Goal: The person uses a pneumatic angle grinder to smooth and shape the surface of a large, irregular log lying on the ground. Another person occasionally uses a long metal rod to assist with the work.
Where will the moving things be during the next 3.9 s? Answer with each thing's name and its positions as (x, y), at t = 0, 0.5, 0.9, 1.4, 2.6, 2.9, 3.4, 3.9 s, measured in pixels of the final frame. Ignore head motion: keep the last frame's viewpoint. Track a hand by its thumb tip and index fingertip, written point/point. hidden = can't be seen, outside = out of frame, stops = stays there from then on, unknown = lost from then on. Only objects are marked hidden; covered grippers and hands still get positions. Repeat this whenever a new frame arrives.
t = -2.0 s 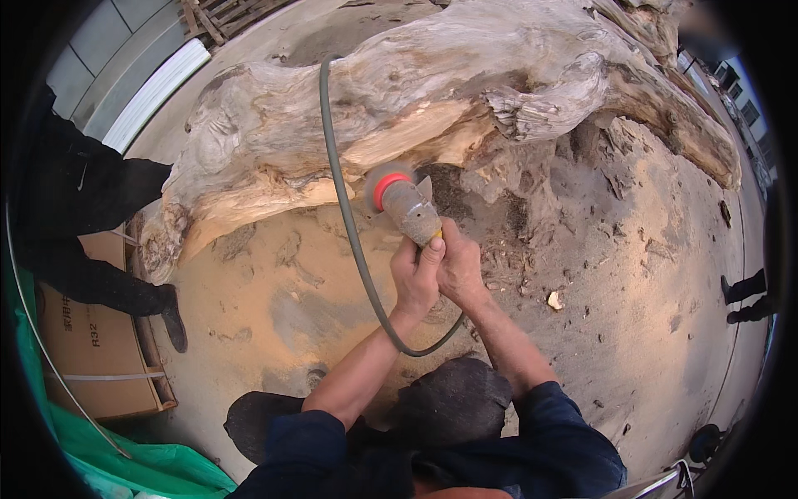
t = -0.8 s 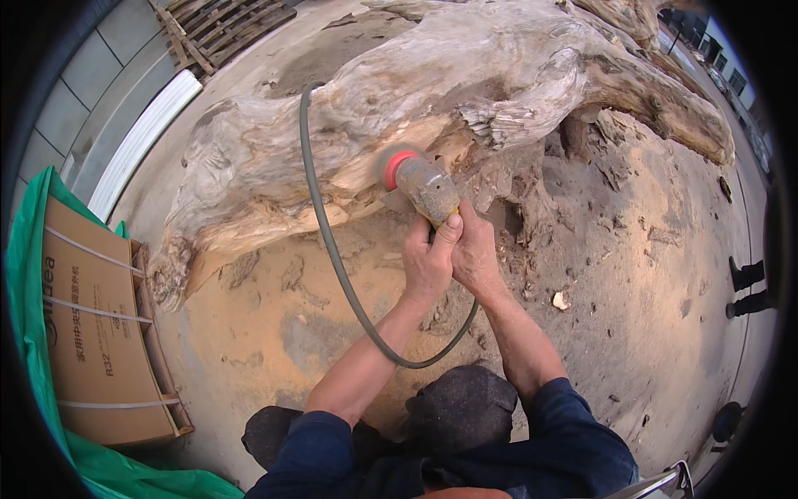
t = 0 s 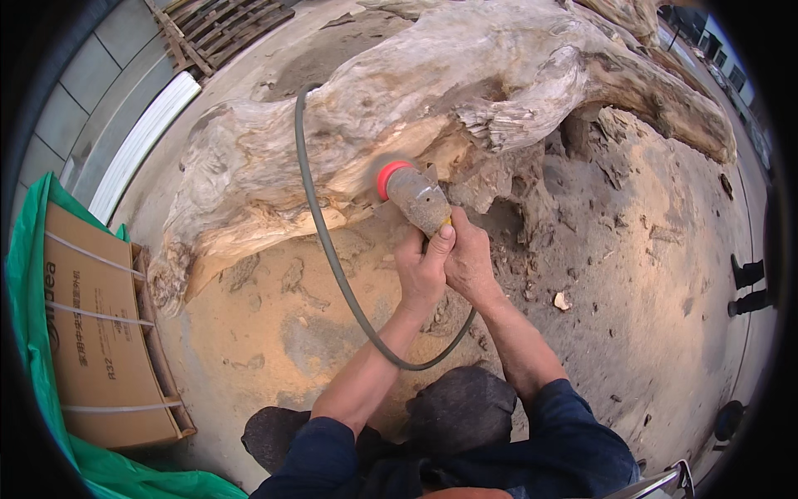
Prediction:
yellow pneumatic angle grinder with red wire brush: (420, 203) (385, 214) (439, 177) (461, 169) (455, 185) (418, 212) (409, 223) (432, 213)
grey-green air hose: (325, 243) (324, 251) (325, 250) (330, 239) (341, 246) stops
left hand: (446, 227)/(445, 218) (418, 236)/(418, 226) (457, 206)/(452, 205) (483, 196)/(476, 194) (472, 216)/(461, 208) (444, 237)/(440, 227) (436, 245)/(430, 236) (450, 241)/(443, 232)
right hand: (431, 227)/(443, 217) (404, 236)/(416, 224) (439, 209)/(453, 205) (465, 199)/(477, 201) (452, 217)/(461, 210) (427, 237)/(437, 225) (420, 246)/(430, 235) (432, 240)/(443, 233)

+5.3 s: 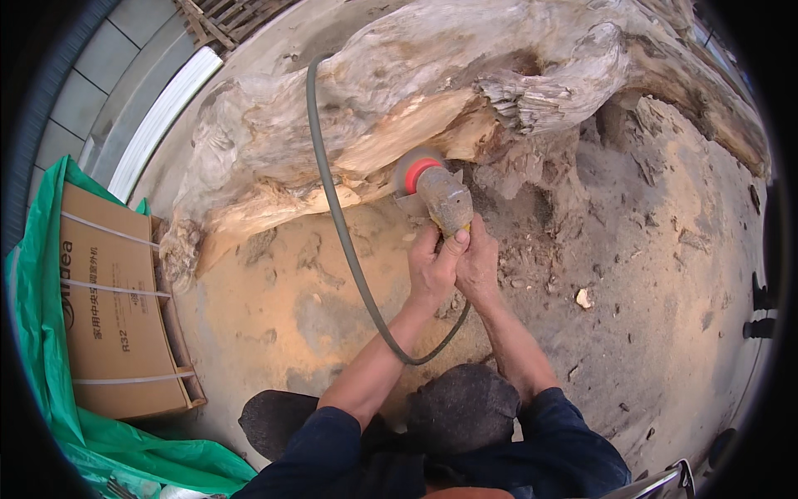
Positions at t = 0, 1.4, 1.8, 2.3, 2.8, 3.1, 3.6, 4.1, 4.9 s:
yellow pneumatic angle grinder with red wire brush: (444, 201) (432, 206) (423, 207) (431, 198) (432, 206) (429, 205) (439, 204) (456, 200) (480, 194)
grey-green air hose: (343, 233) (334, 238) (322, 237) (321, 235) (320, 230) (318, 227) (318, 229) (324, 228) (350, 228)
left hand: (458, 234)/(452, 226) (446, 232)/(445, 227) (436, 235)/(436, 239) (445, 229)/(442, 227) (446, 229)/(445, 235) (449, 223)/(450, 226) (457, 226)/(452, 237) (468, 226)/(466, 226) (490, 216)/(498, 221)
right hand: (442, 233)/(452, 222) (435, 232)/(444, 225) (427, 237)/(436, 231) (434, 229)/(444, 224) (436, 230)/(446, 228) (438, 227)/(446, 223) (444, 229)/(452, 226) (459, 227)/(468, 220) (485, 220)/(498, 214)

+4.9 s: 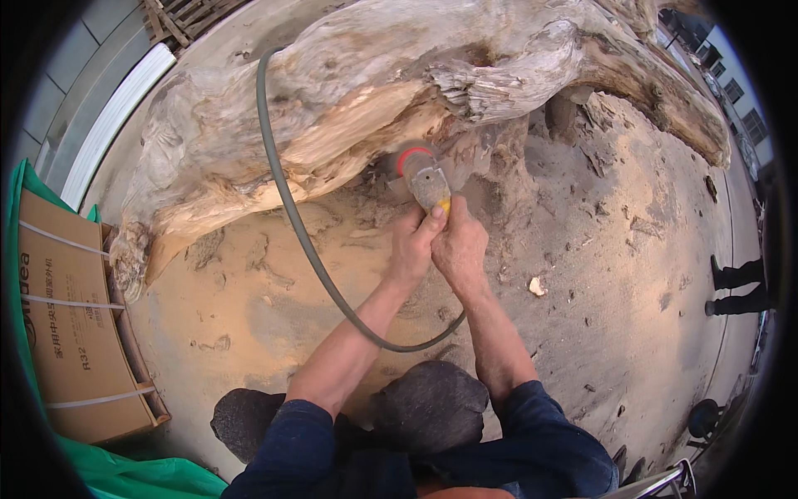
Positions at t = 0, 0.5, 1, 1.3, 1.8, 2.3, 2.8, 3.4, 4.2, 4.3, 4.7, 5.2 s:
yellow pneumatic angle grinder with red wire brush: (428, 186) (445, 175) (421, 225) (438, 247) (453, 259) (448, 276) (441, 264) (425, 247) (431, 262) (432, 263) (426, 262) (432, 254)
grey-green air hose: (297, 225) (323, 221) (337, 226) (335, 235) (319, 239) (314, 244) (340, 229) (333, 228) (303, 235) (303, 236) (298, 237) (232, 230)
left hand: (439, 207)/(446, 212) (455, 195)/(466, 198) (430, 251)/(432, 252) (368, 241)/(377, 252) (307, 188)/(319, 204) (331, 244)/(328, 247) (265, 331)/(280, 323) (176, 483)/outside (246, 178)/(256, 197) (249, 179)/(258, 195) (251, 203)/(273, 209) (187, 210)/(189, 191)
right hand: (433, 212)/(447, 205) (449, 200)/(466, 201) (421, 252)/(429, 244) (426, 273)/(430, 254) (439, 283)/(443, 264) (433, 295)/(438, 277) (428, 289)/(432, 269) (414, 280)/(422, 250) (419, 288)/(424, 262) (420, 288)/(424, 262) (412, 288)/(419, 264) (414, 282)/(422, 264)

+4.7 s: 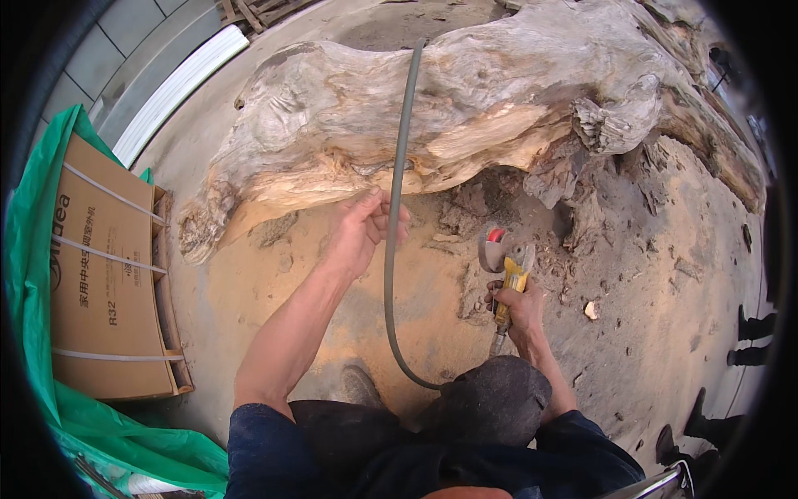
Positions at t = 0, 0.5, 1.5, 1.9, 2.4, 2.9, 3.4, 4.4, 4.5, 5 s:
yellow pneumatic angle grinder with red wire brush: (512, 271) (516, 265) (544, 266) (599, 264) (643, 275) (602, 290) (610, 298) (554, 218) (543, 213) (541, 208)
grey-green air hose: (393, 228) (327, 209) (337, 179) (316, 140) (291, 214) (452, 91) (343, 198) (373, 212) (386, 216) (407, 224)
left hand: (373, 184)/(393, 195) (317, 173)/(317, 155) (604, 360)/(611, 328) (438, 358)/(442, 346) (260, 125)/(261, 89) (522, 76)/(510, 13) (407, 98)/(406, 63) (502, 279)/(476, 235) (546, 272)/(512, 228) (575, 236)/(559, 228)
right hand: (498, 292)/(504, 272) (498, 287)/(505, 273) (528, 289)/(538, 274) (577, 273)/(586, 260) (618, 294)/(621, 255) (569, 307)/(571, 280) (578, 317)/(584, 288) (522, 273)/(538, 226) (518, 261)/(534, 219) (531, 246)/(541, 221)

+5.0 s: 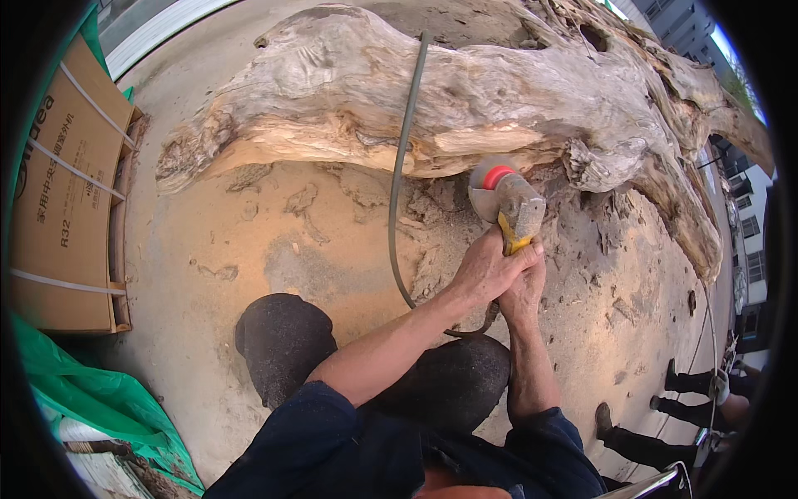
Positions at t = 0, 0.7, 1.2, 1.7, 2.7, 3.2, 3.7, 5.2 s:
yellow pneumatic angle grinder with red wire brush: (516, 217) (538, 194) (508, 195) (495, 195) (500, 223) (548, 286) (551, 305) (698, 423)
grey-green air hose: (394, 200) (401, 196) (404, 192) (402, 189) (419, 159) (357, 177) (460, 192) hidden
left hand: (542, 247)/(526, 238) (556, 217)/(541, 211) (531, 217)/(521, 213) (523, 219)/(513, 216) (513, 256)/(497, 247) (433, 322)/(413, 313) (464, 55)/(477, 45) unknown
right hand: (500, 247)/(513, 228) (520, 216)/(532, 208) (499, 219)/(511, 209) (491, 221)/(503, 206) (491, 247)/(501, 230) (534, 285)/(537, 277) (550, 298)/(546, 292) (703, 436)/(688, 416)

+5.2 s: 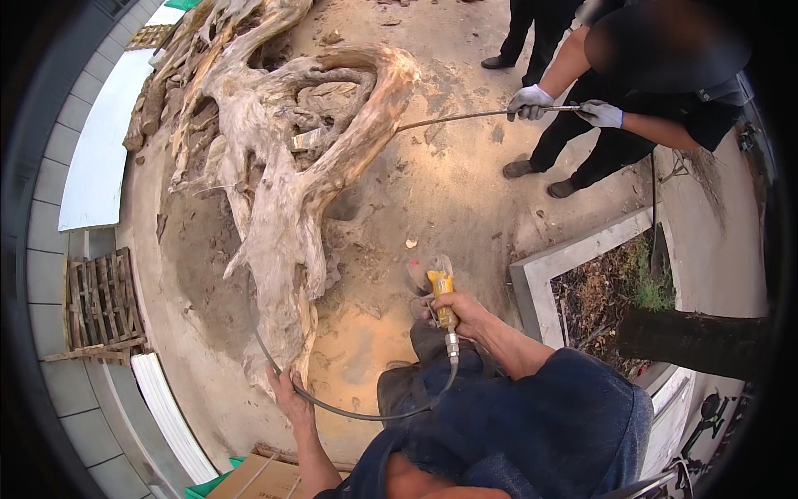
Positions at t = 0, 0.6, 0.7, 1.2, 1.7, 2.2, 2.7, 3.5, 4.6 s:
yellow pneumatic angle grinder with red wire brush: (439, 284) (466, 280) (461, 276) (451, 226) (468, 212) (472, 214) (476, 200) (493, 208) (446, 290)
grey-green air hose: (324, 407) (314, 393) (309, 391) (318, 360) (350, 343) (338, 342) (373, 278) (393, 281) (366, 379)
left hand: (292, 375)/(285, 369) (301, 385)/(299, 372) (293, 384)/(290, 369) (287, 341)/(282, 336) (368, 346)/(371, 347) (348, 339)/(348, 337) (392, 327)/(389, 328) (419, 312)/(415, 313) (353, 373)/(354, 364)
right hand: (434, 304)/(427, 294) (454, 301)/(451, 282) (450, 296)/(449, 277) (446, 245)/(437, 229) (460, 229)/(458, 228) (462, 227)/(461, 229) (467, 215)/(468, 214) (485, 214)/(484, 217) (441, 301)/(443, 300)

